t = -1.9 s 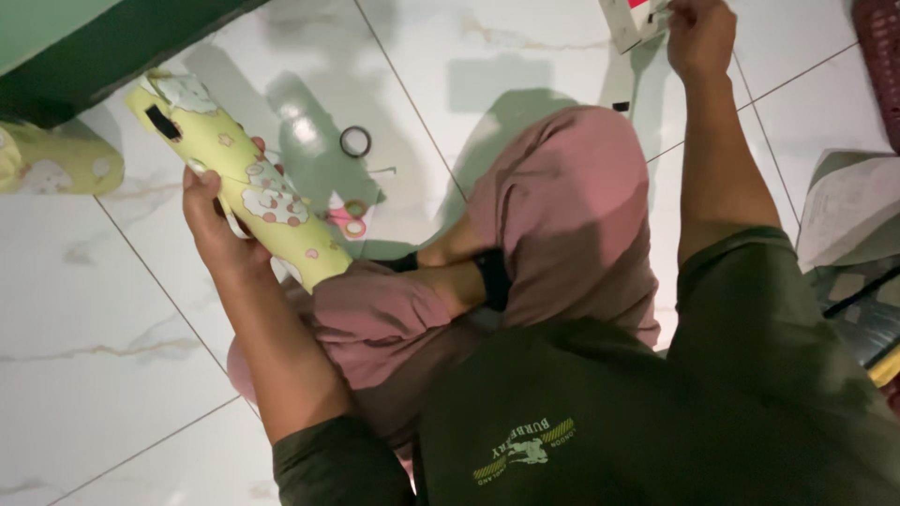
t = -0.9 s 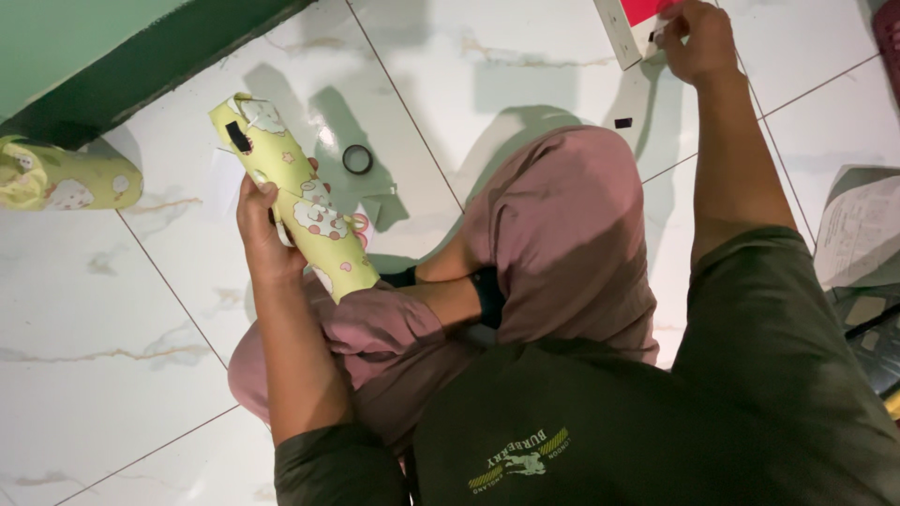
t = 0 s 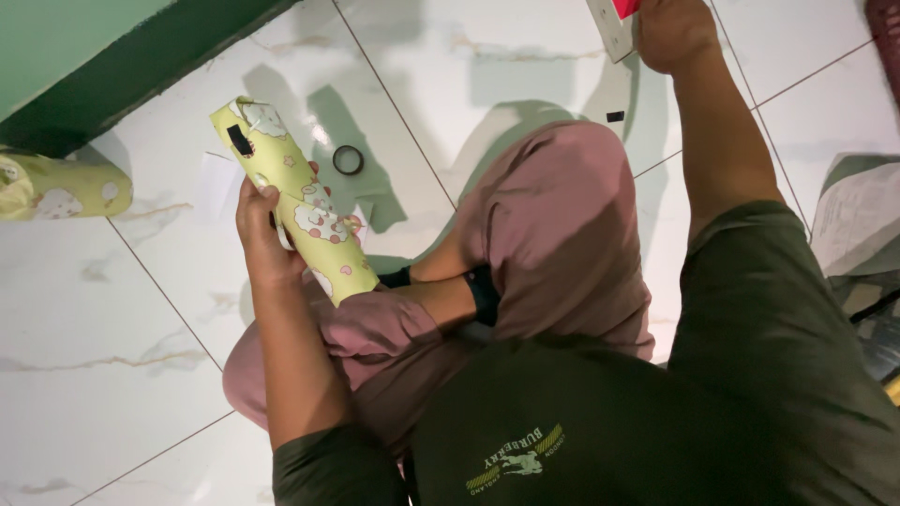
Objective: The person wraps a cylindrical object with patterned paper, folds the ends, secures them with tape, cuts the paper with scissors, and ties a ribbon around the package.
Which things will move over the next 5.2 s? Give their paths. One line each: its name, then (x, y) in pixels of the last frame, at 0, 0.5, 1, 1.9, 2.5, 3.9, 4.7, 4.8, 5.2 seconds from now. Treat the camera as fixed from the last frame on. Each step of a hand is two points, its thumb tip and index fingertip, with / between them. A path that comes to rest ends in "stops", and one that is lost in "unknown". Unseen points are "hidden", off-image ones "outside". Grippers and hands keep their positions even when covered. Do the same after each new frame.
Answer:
long yellow paper-wrapped cylinder: (294, 200) (309, 203) (282, 209) (268, 210) (252, 207) (276, 190) (288, 177) (283, 181) (278, 130)
small piece of black tape: hidden hidden (341, 167) (288, 184) (278, 176) (302, 148) (314, 137) (312, 144) (312, 92)
left hand: (272, 192)/(279, 156) (296, 191)/(296, 157) (317, 178)/(270, 139) (326, 167)/(249, 132) (314, 166)/(232, 121) (290, 157)/(249, 112) (310, 153)/(267, 105) (311, 154)/(267, 104) (290, 145)/(287, 113)
right hand: (649, 24)/(660, 14) (632, 27)/(645, 30) (370, 150)/(374, 138) (310, 165)/(316, 132) (294, 158)/(291, 114) (367, 204)/(350, 187) (373, 201)/(355, 177) (372, 202)/(354, 175) (353, 158)/(331, 128)

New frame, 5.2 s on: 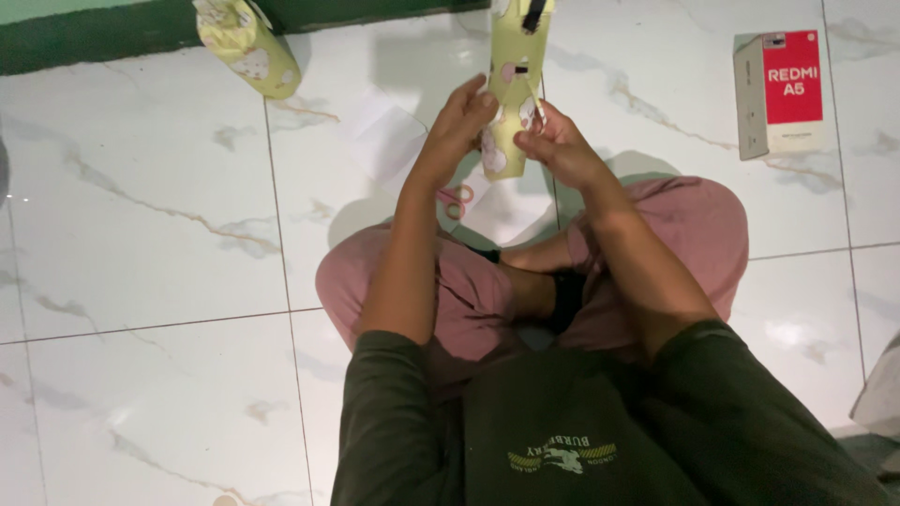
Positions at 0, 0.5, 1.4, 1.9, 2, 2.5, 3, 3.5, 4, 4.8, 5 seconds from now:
long yellow paper-wrapped cylinder: (515, 77) outside (317, 1) (310, 3) (308, 4) outside (328, 2) outside outside outside outside
stout yellow wrapped package with white ribbon: (249, 49) (249, 49) (249, 49) (249, 49) (249, 49) (249, 49) (249, 49) (249, 49) outside outside outside
small piece of black tape: (522, 69) outside outside outside outside outside outside outside outside outside outside
left hand: (488, 100)/(483, 78) (346, 68)/(335, 61) (272, 73)/(268, 73) (275, 78)/(271, 78) (276, 78)/(271, 77) (269, 79)/(263, 79) (310, 54)/(278, 37) (309, 52)/(268, 35) (284, 33)/(188, 36) (397, 4)/outside (421, 2)/outside
right hand: (518, 137)/(509, 106) (391, 38)/(394, 18) (301, 20)/(309, 27) (296, 25)/(318, 53) (296, 28)/(319, 56) (399, 4)/outside outside/(415, 11) outside outside outside outside

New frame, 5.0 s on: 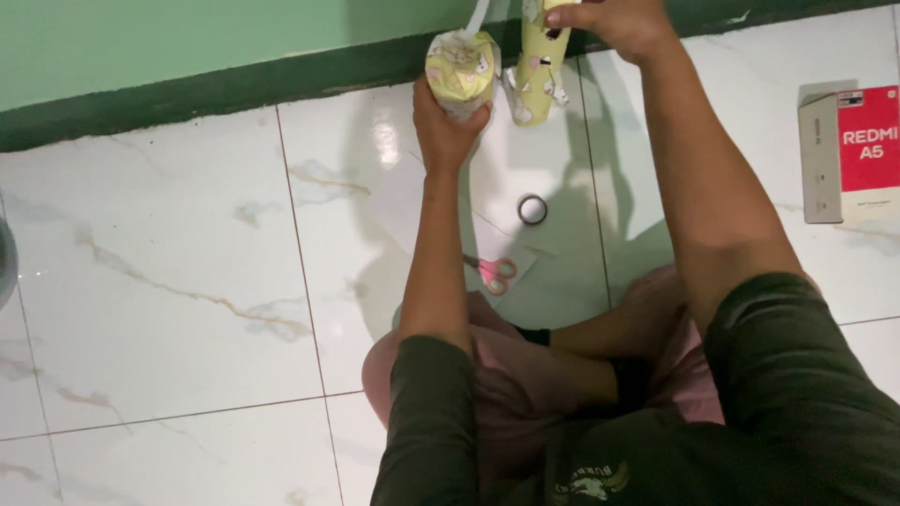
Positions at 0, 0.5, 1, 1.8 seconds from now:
long yellow paper-wrapped cylinder: (541, 53) (519, 57) (517, 56) (509, 28)
stout yellow wrapped package with white ribbon: (461, 73) (469, 75) (470, 75) (470, 52)
small piece of black tape: (544, 60) (523, 61) (520, 55) (511, 34)
left hand: (488, 106)/(439, 71) (494, 108)/(442, 73) (491, 109)/(428, 74) (501, 94)/(433, 43)
right hand: (552, 22)/(559, 5) (533, 18)/(540, 6) (534, 51)/(542, 14) (513, 93)/(541, 43)

